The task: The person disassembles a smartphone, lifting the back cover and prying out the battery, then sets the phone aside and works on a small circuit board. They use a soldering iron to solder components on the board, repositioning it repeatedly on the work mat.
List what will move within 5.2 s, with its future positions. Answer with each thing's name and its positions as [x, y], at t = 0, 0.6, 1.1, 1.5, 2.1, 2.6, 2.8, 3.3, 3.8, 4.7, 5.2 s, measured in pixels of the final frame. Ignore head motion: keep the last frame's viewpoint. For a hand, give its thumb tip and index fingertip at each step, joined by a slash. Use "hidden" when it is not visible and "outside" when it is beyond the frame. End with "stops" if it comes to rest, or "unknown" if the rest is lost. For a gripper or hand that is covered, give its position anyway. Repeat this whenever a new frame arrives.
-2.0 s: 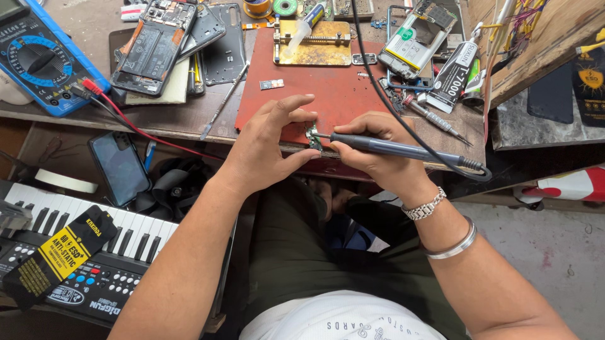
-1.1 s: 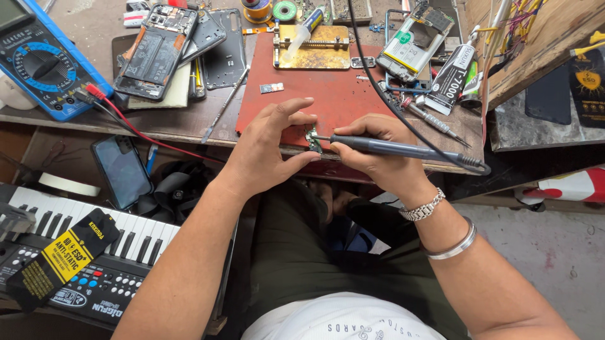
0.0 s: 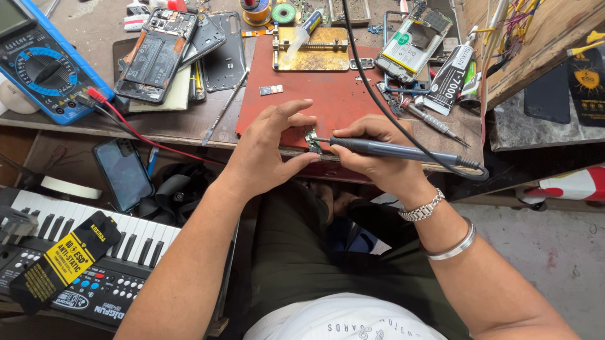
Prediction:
blue-gray soldering iron: [396, 152] [395, 153] [395, 153] [396, 154] [397, 153] [408, 146] [427, 140] [438, 135] [440, 135] [436, 135] [433, 131]
small green circuit board: [313, 143] [313, 142] [313, 142] [313, 141] [315, 142] [322, 142] [324, 138] [335, 134] [335, 131] [338, 133] [330, 131]
left hand: [315, 160]/[308, 100] [316, 160]/[309, 100] [316, 160]/[309, 99] [315, 160]/[309, 100] [316, 161]/[310, 99] [321, 160]/[314, 98] [314, 157]/[316, 99] [321, 146]/[317, 104] [330, 140]/[320, 106] [332, 136]/[324, 115] [323, 139]/[320, 117]
right hand: [337, 150]/[340, 140] [336, 148]/[339, 138] [337, 150]/[340, 139] [337, 151]/[339, 140] [339, 150]/[341, 137] [358, 136]/[360, 127] [375, 125]/[373, 118] [390, 116]/[395, 106] [392, 118]/[396, 110] [387, 116]/[391, 108] [383, 113]/[388, 102]

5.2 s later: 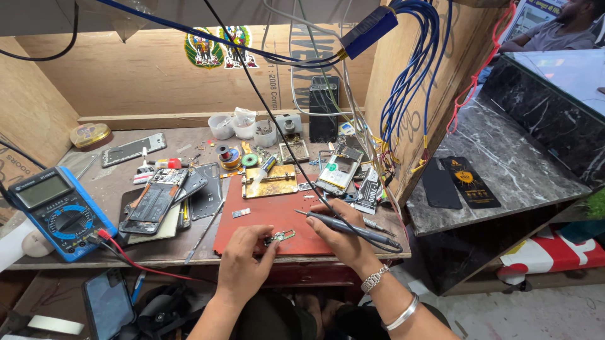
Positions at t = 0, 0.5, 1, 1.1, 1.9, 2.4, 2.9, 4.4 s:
blue-gray soldering iron: [347, 228] [346, 228] [346, 227] [345, 228] [343, 229] [345, 228] [347, 225] [295, 142]
left hand: [275, 244]/[270, 228] [275, 244]/[271, 230] [275, 244]/[272, 231] [274, 244]/[272, 231] [274, 244]/[271, 232] [288, 254]/[274, 233] [292, 251]/[279, 234] [269, 246]/[265, 230]
right hand: [310, 220]/[314, 212] [309, 222]/[314, 214] [309, 221]/[313, 214] [307, 222]/[313, 215] [307, 222]/[312, 216] [308, 222]/[312, 214] [310, 219]/[313, 210] [281, 143]/[286, 135]

